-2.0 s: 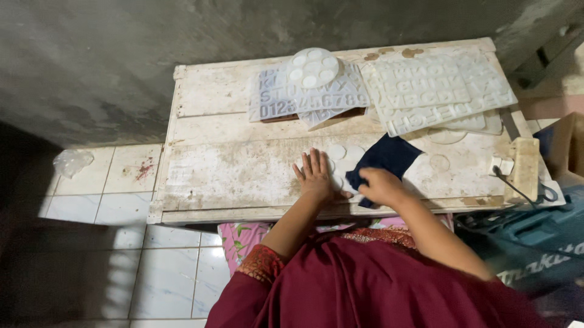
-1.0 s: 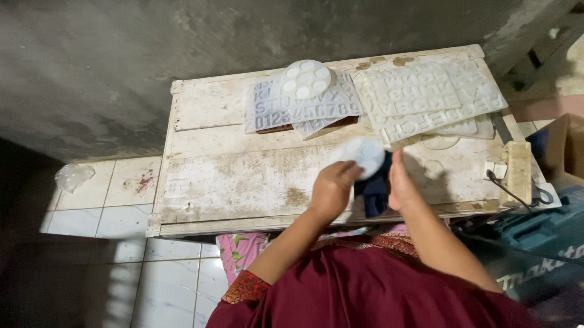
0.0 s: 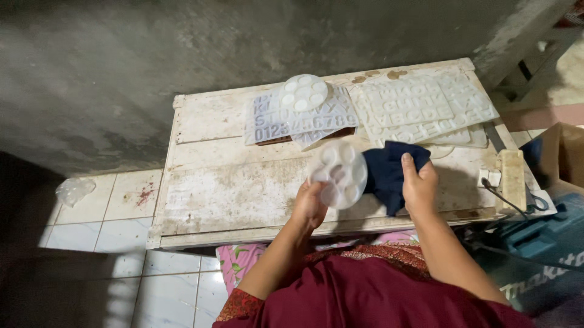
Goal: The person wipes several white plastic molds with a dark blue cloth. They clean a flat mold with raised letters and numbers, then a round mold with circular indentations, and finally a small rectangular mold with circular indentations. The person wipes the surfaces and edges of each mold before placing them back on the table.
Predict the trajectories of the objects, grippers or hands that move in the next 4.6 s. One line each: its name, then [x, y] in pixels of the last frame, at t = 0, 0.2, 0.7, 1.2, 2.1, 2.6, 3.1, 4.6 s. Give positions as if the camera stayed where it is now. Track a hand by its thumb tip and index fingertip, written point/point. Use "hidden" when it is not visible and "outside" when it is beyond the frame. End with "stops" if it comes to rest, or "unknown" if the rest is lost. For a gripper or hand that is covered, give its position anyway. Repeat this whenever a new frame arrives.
round translucent white mold with circular cavities: [339, 174] [338, 181] [344, 199] [350, 187] [341, 187] [336, 187] [343, 180] [343, 177]
dark blue cloth: [391, 173] [358, 167] [361, 177] [386, 161] [361, 178] [348, 177] [372, 182] [412, 189]
left hand: [332, 178]/[329, 166] [344, 188]/[346, 176] [346, 202]/[350, 183] [342, 192]/[345, 175] [345, 197]/[349, 176] [344, 195]/[340, 167] [334, 188]/[329, 161] [325, 176]/[329, 173]
right hand: [406, 155]/[408, 153] [350, 171]/[359, 176] [355, 176]/[357, 172] [399, 145]/[408, 141] [358, 181]/[356, 176] [348, 197]/[350, 194] [375, 173]/[373, 169] [356, 178]/[355, 169]

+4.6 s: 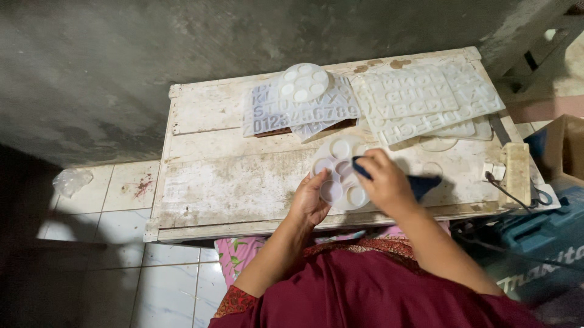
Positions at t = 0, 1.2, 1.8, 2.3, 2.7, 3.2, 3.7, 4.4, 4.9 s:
round translucent white mold with circular cavities: [344, 171] [340, 172] [349, 164] [344, 162] [347, 175] [348, 190] [347, 193] [348, 192] [340, 189]
dark blue cloth: [415, 185] [410, 189] [392, 184] [389, 186] [386, 191] [364, 168] [353, 171] [360, 168] [356, 195]
left hand: [326, 170]/[330, 168] [320, 169]/[321, 161] [322, 165]/[326, 157] [316, 165]/[321, 156] [320, 168]/[326, 162] [343, 170]/[346, 161] [342, 174]/[345, 165] [344, 174]/[350, 166] [339, 171]/[347, 171]
right hand: [358, 173]/[357, 163] [360, 179]/[352, 178] [345, 188]/[334, 180] [348, 193]/[337, 190] [378, 159]/[381, 149] [360, 165]/[353, 160] [352, 167]/[344, 161] [358, 166]/[360, 162] [344, 175]/[342, 166]

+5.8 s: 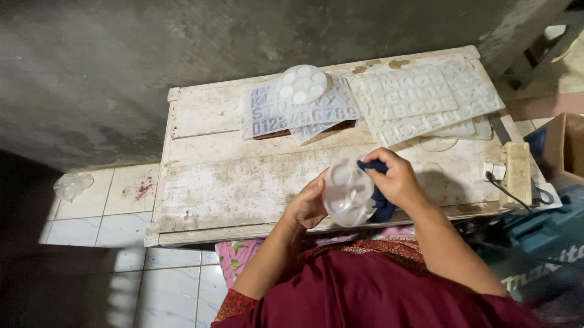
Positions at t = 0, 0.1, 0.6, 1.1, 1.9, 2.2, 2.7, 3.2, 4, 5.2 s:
round translucent white mold with circular cavities: [349, 192] [348, 195] [352, 193] [351, 192] [346, 185] [347, 186] [351, 197] [350, 193] [351, 195] [337, 172]
dark blue cloth: [381, 193] [370, 176] [372, 165] [419, 180] [374, 191] [384, 200] [369, 174] [371, 166] [369, 169] [369, 174]
left hand: [327, 175]/[347, 160] [341, 183]/[348, 173] [348, 181]/[353, 170] [340, 175]/[346, 164] [330, 173]/[335, 164] [332, 175]/[338, 167] [338, 179]/[346, 174] [336, 183]/[343, 177] [332, 186]/[337, 180] [313, 165]/[313, 166]
right hand: [367, 172]/[365, 162] [359, 177]/[356, 170] [365, 161]/[372, 156] [372, 175]/[362, 174] [370, 170]/[366, 158] [371, 168]/[369, 159] [363, 174]/[365, 166] [365, 162]/[368, 157] [368, 169]/[364, 162] [370, 160]/[367, 151]

